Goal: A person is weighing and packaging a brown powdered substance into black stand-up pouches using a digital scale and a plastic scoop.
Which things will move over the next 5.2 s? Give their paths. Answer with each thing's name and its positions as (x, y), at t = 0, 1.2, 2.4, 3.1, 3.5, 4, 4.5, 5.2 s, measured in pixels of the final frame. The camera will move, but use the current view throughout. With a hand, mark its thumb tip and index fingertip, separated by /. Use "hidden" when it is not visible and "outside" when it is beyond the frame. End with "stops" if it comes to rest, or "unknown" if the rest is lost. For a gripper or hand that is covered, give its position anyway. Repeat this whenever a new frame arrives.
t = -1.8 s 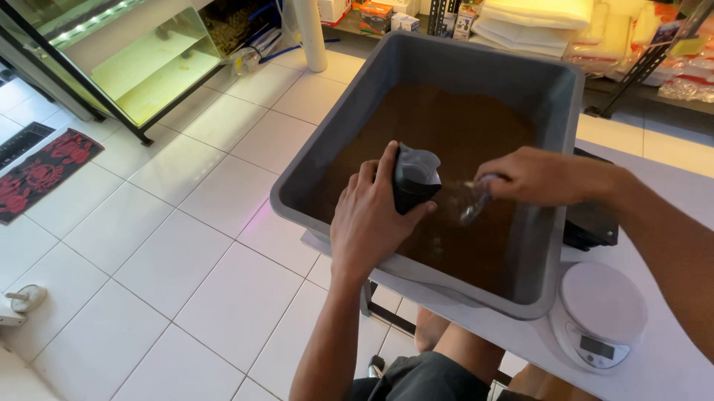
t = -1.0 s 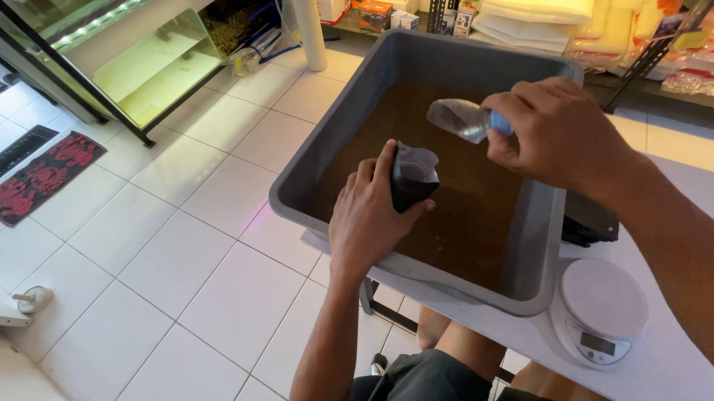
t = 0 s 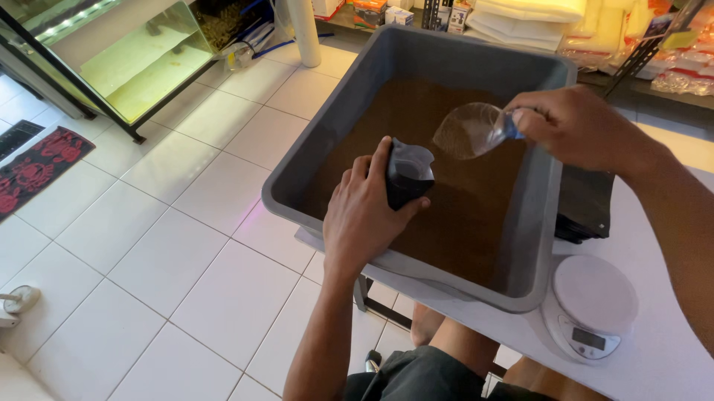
black stand-up pouch: (408, 178) (491, 141) outside outside outside (634, 276) stops
clear cut-bottle scoop with blue cap: (477, 129) (450, 252) stops
left hand: (428, 200)/(386, 139) (551, 157)/(480, 88) (697, 374)/outside (709, 376)/outside (641, 318)/(678, 302) (575, 283)/(594, 259) (529, 285)/(535, 253) (534, 279)/(543, 259)
right hand: (518, 114)/(507, 128) (492, 224)/(499, 201) outside outside outside (640, 310)/(642, 304) (657, 323)/(649, 305) (648, 326)/(641, 303)

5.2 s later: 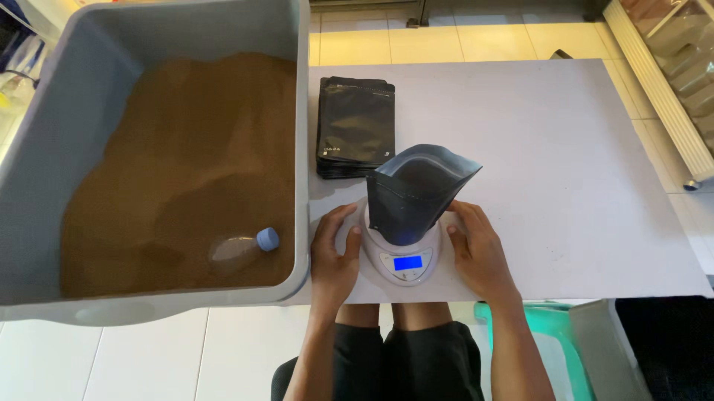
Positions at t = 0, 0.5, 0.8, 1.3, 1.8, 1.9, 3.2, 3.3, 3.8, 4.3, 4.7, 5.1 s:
black stand-up pouch: (413, 196) (413, 196) (413, 196) (413, 196) (417, 192) (423, 191) (37, 201) (44, 199) (10, 204) (18, 201) (43, 194) (130, 174)
clear cut-bottle scoop with blue cap: (243, 247) (243, 247) (243, 247) (243, 247) (243, 247) (243, 247) (257, 239) (252, 242) (201, 183) (203, 201) (224, 191) (180, 84)
left hand: (352, 227)/(353, 204) (356, 227)/(354, 205) (357, 225)/(355, 203) (361, 223)/(358, 202) (376, 216)/(379, 202) (379, 212)/(381, 201) (102, 215)/outside (104, 212)/outside (87, 216)/outside (94, 211)/outside (118, 216)/outside (174, 212)/(76, 160)
right hand: (453, 223)/(445, 204) (448, 222)/(446, 206) (446, 222)/(445, 210) (448, 215)/(447, 206) (440, 217)/(440, 212) (438, 219)/(439, 214) (287, 221)/(284, 216) (280, 223)/(280, 221) (208, 171)/(233, 167) (211, 212)/(243, 195) (213, 181)/(247, 189) (217, 45)/(264, 67)

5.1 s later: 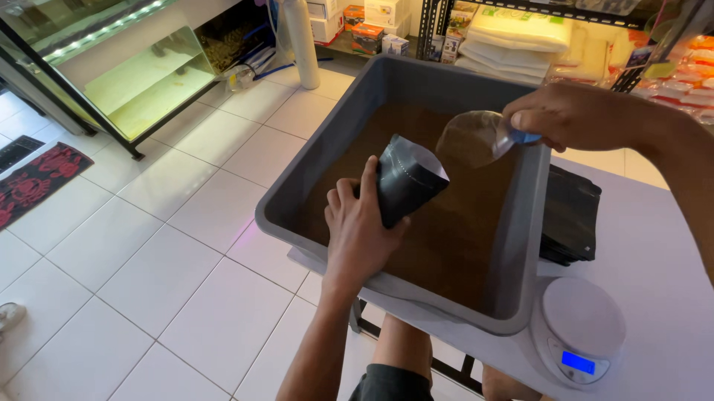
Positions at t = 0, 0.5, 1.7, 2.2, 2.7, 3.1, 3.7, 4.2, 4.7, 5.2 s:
black stand-up pouch: (408, 182) (406, 180) (412, 188) (409, 181) (412, 181) (413, 184) (410, 183) (394, 185) (558, 182) (676, 273)
clear cut-bottle scoop with blue cap: (482, 137) (466, 130) (460, 135) (436, 238) (473, 218) (471, 121) (469, 133) (418, 252) stops
left hand: (408, 220)/(373, 158) (409, 218)/(367, 158) (415, 226)/(378, 162) (412, 220)/(373, 159) (414, 221)/(376, 159) (416, 225)/(380, 161) (411, 220)/(374, 162) (420, 210)/(369, 147) (621, 240)/(538, 140) outside/(652, 235)
right hand: (515, 119)/(539, 144) (490, 124)/(492, 118) (494, 116)/(489, 119) (437, 248)/(443, 241) (488, 187)/(494, 212) (512, 91)/(499, 102) (505, 122)/(489, 116) (434, 233)/(437, 216) (558, 258)/(562, 249) (671, 328)/(662, 322)

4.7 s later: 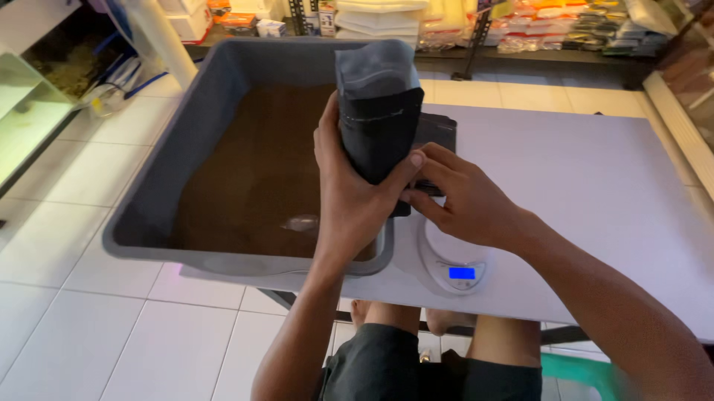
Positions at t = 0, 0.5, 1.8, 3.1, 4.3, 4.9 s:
black stand-up pouch: (379, 123) (498, 174) (475, 211) (439, 194) (412, 194) (414, 194)
left hand: (419, 159)/(336, 87) (510, 202)/(463, 148) (412, 224)/(416, 207) (413, 215)/(417, 214) (412, 228)/(405, 198) (413, 228)/(401, 196)
right hand: (404, 191)/(406, 182) (510, 220)/(505, 218) (526, 210)/(519, 211) (471, 263)/(508, 208) (475, 227)/(497, 157) (484, 235)/(497, 170)

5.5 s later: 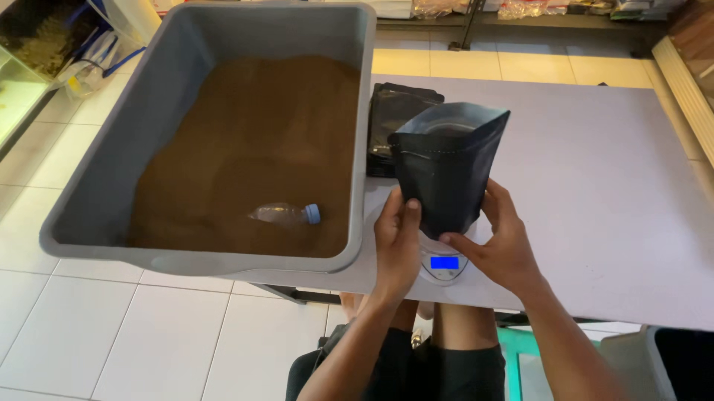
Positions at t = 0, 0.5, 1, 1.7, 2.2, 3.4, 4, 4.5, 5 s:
black stand-up pouch: (445, 170) (459, 193) (459, 193) (459, 193) (466, 192) (383, 174) (389, 173) (409, 157) (463, 194)
left hand: (410, 199)/(420, 181) (396, 207)/(394, 179) (389, 216)/(388, 190) (397, 220)/(389, 193) (427, 206)/(428, 207) (399, 216)/(384, 177) (403, 217)/(373, 175) (401, 202)/(385, 167) (420, 213)/(416, 183)
right hand: (442, 239)/(478, 178) (472, 230)/(484, 193) (495, 218)/(488, 195) (481, 225)/(481, 212) (484, 221)/(483, 219) (445, 215)/(476, 128) (457, 218)/(485, 139) (448, 230)/(475, 176) (446, 242)/(474, 199)

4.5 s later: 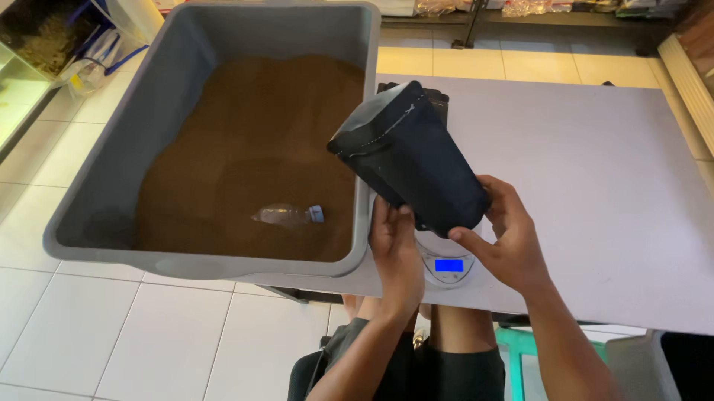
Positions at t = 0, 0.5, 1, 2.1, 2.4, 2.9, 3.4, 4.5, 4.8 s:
black stand-up pouch: (413, 159) (467, 196) (464, 194) (464, 194) (464, 194) (471, 195) (549, 217) (579, 253) (578, 252)
left hand: (405, 205)/(388, 170) (423, 216)/(419, 185) (388, 212)/(392, 189) (398, 215)/(399, 194) (404, 218)/(400, 193) (433, 211)/(434, 198) (504, 219)/(509, 211) (550, 222)/(559, 216) (574, 246)/(573, 211)
right hand: (452, 233)/(479, 179) (449, 245)/(478, 201) (492, 222)/(495, 200) (487, 224)/(487, 206) (489, 227)/(491, 208) (491, 220)/(495, 208) (567, 240)/(570, 238) (630, 256)/(633, 253) (572, 262)/(615, 222)

